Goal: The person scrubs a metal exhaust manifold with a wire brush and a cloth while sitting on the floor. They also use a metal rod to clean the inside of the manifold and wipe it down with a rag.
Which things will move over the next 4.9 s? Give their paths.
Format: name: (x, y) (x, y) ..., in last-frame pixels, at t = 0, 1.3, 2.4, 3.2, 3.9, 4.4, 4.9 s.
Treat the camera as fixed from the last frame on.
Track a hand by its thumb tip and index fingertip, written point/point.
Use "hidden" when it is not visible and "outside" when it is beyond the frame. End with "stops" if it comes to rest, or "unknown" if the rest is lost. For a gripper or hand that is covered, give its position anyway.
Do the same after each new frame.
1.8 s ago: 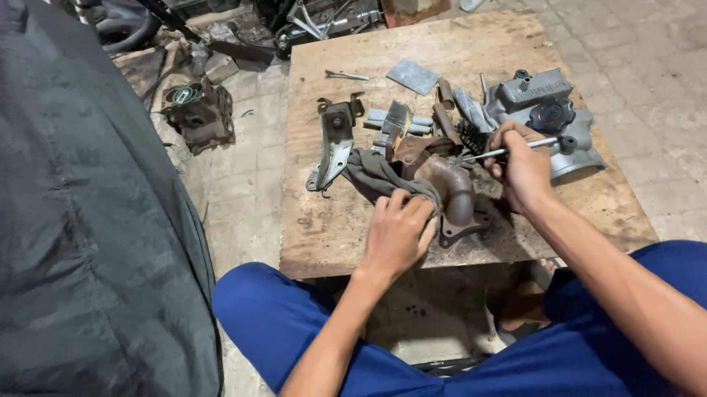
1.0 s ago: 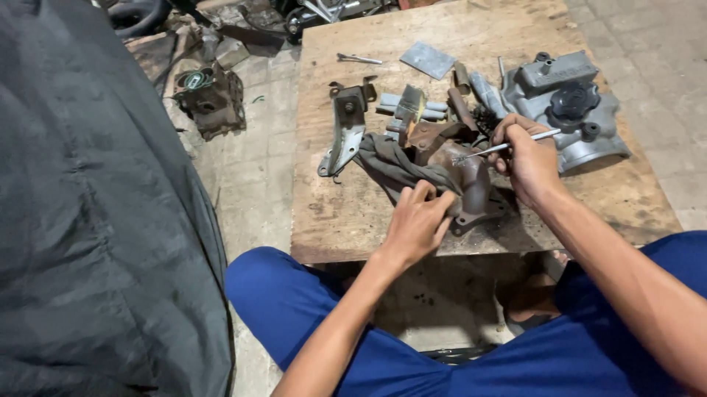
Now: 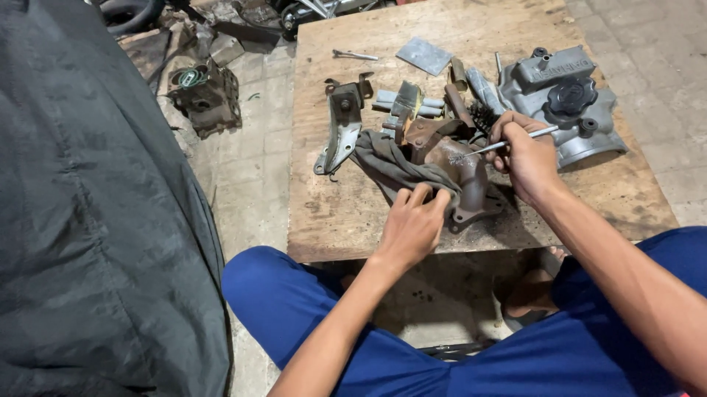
grey cloth rag: (395, 165) (393, 181) (388, 167) (387, 170) (388, 168) (387, 176) (385, 176)
left hand: (439, 211)/(439, 206) (441, 220)/(434, 228) (427, 202)/(426, 190) (434, 214)/(440, 200) (434, 194)/(438, 203) (434, 228)/(433, 225) (439, 223)/(437, 219)

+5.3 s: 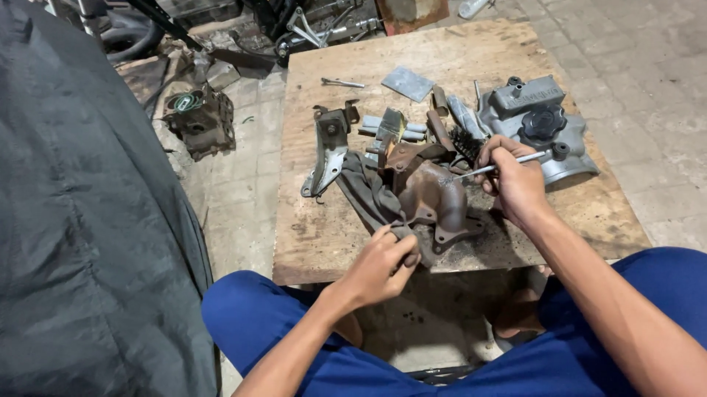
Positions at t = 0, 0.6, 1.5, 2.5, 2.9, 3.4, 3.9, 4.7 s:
grey cloth rag: (371, 198) (366, 192) (356, 183) stops
rusty exhaust manifold: (434, 192) (434, 192) (414, 194) stops
small folded piece of sandpaper: hidden (466, 198) (425, 201) (415, 172) (434, 180) (428, 190) (434, 183) (422, 197)
left hand: (415, 263)/(406, 264) (357, 215)/(352, 203) (400, 231)/(384, 202) stops
right hand: (490, 155)/(484, 163) (454, 196)/(449, 191) (421, 205)/(432, 204) (415, 183)/(443, 201) (426, 188)/(434, 195) (426, 196)/(434, 203) (425, 198)/(428, 192) (420, 199)/(427, 202)

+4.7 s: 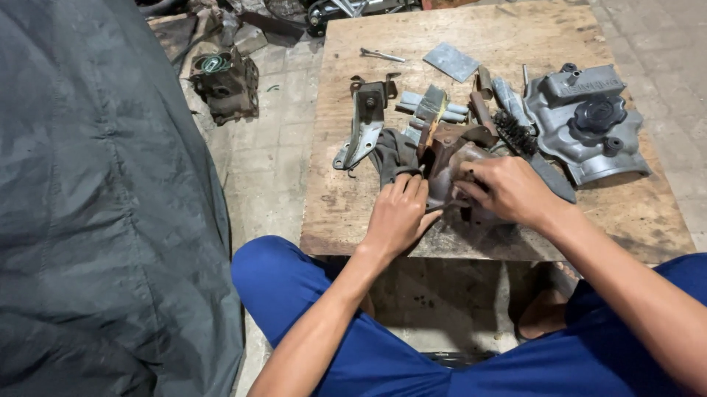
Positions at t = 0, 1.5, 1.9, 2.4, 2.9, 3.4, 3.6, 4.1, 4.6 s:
small folded piece of sandpaper: (464, 180) (458, 177) (465, 158) (466, 159) (474, 166) (461, 178) (475, 162) (468, 182) (457, 183)
right hand: (462, 182)/(468, 185) (453, 184)/(477, 188) (460, 167)/(486, 183) (463, 170)/(485, 183) (465, 175)/(474, 177) (458, 187)/(474, 188) (465, 172)/(481, 182) (463, 185)/(475, 186) (455, 190)/(475, 193)

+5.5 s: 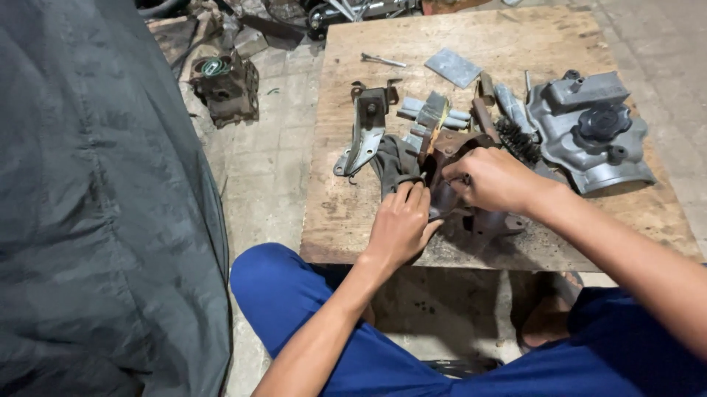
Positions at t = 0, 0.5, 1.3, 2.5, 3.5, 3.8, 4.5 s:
small folded piece of sandpaper: (462, 180) (473, 176) (460, 186) (460, 196) (465, 179) (463, 192) (454, 193)
right hand: (458, 176)/(444, 175) (465, 187)/(453, 183) (463, 193)/(453, 188) (467, 200)/(470, 197) (460, 185)/(455, 186) (460, 198)/(459, 194) (461, 197)/(457, 193)

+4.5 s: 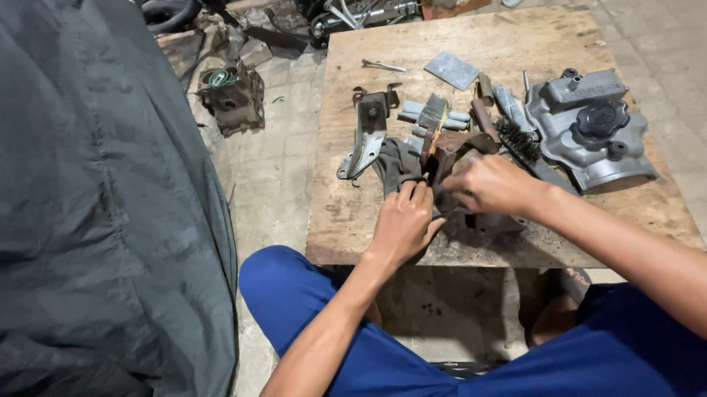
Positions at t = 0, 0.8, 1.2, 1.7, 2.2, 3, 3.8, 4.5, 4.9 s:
small folded piece of sandpaper: (452, 191) (461, 186) (460, 184) (463, 176) (465, 180) hidden (450, 202) (515, 167) (490, 175)
right hand: (459, 194)/(455, 190) (458, 184)/(452, 185) (456, 190)/(456, 188) (455, 182)/(459, 188) (457, 193)/(456, 190) (460, 213)/(463, 212) (465, 204)/(463, 200) (492, 163)/(499, 185) (486, 180)/(487, 184)

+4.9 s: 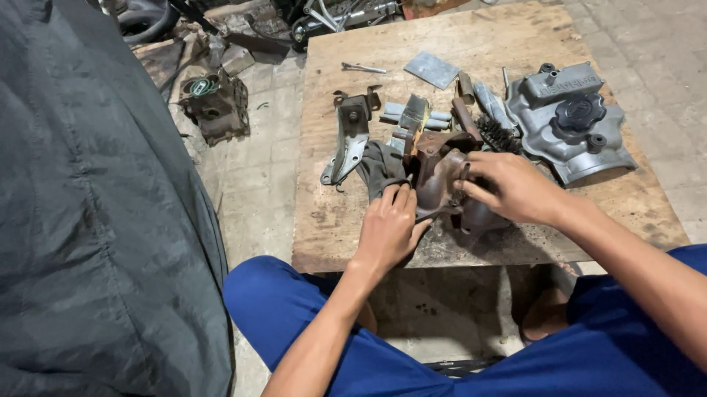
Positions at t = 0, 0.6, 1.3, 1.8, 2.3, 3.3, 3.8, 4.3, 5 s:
small folded piece of sandpaper: (470, 176) (441, 186) (439, 192) (441, 169) (439, 205) (440, 185) (438, 201) (437, 185) (436, 183)
right hand: (466, 182)/(467, 185) (451, 192)/(443, 183) (452, 199)/(449, 196) (457, 188)/(451, 180) (452, 202)/(440, 198) (445, 193)/(443, 191) (449, 201)/(441, 200) (449, 193)/(438, 188) (444, 195)/(443, 196)

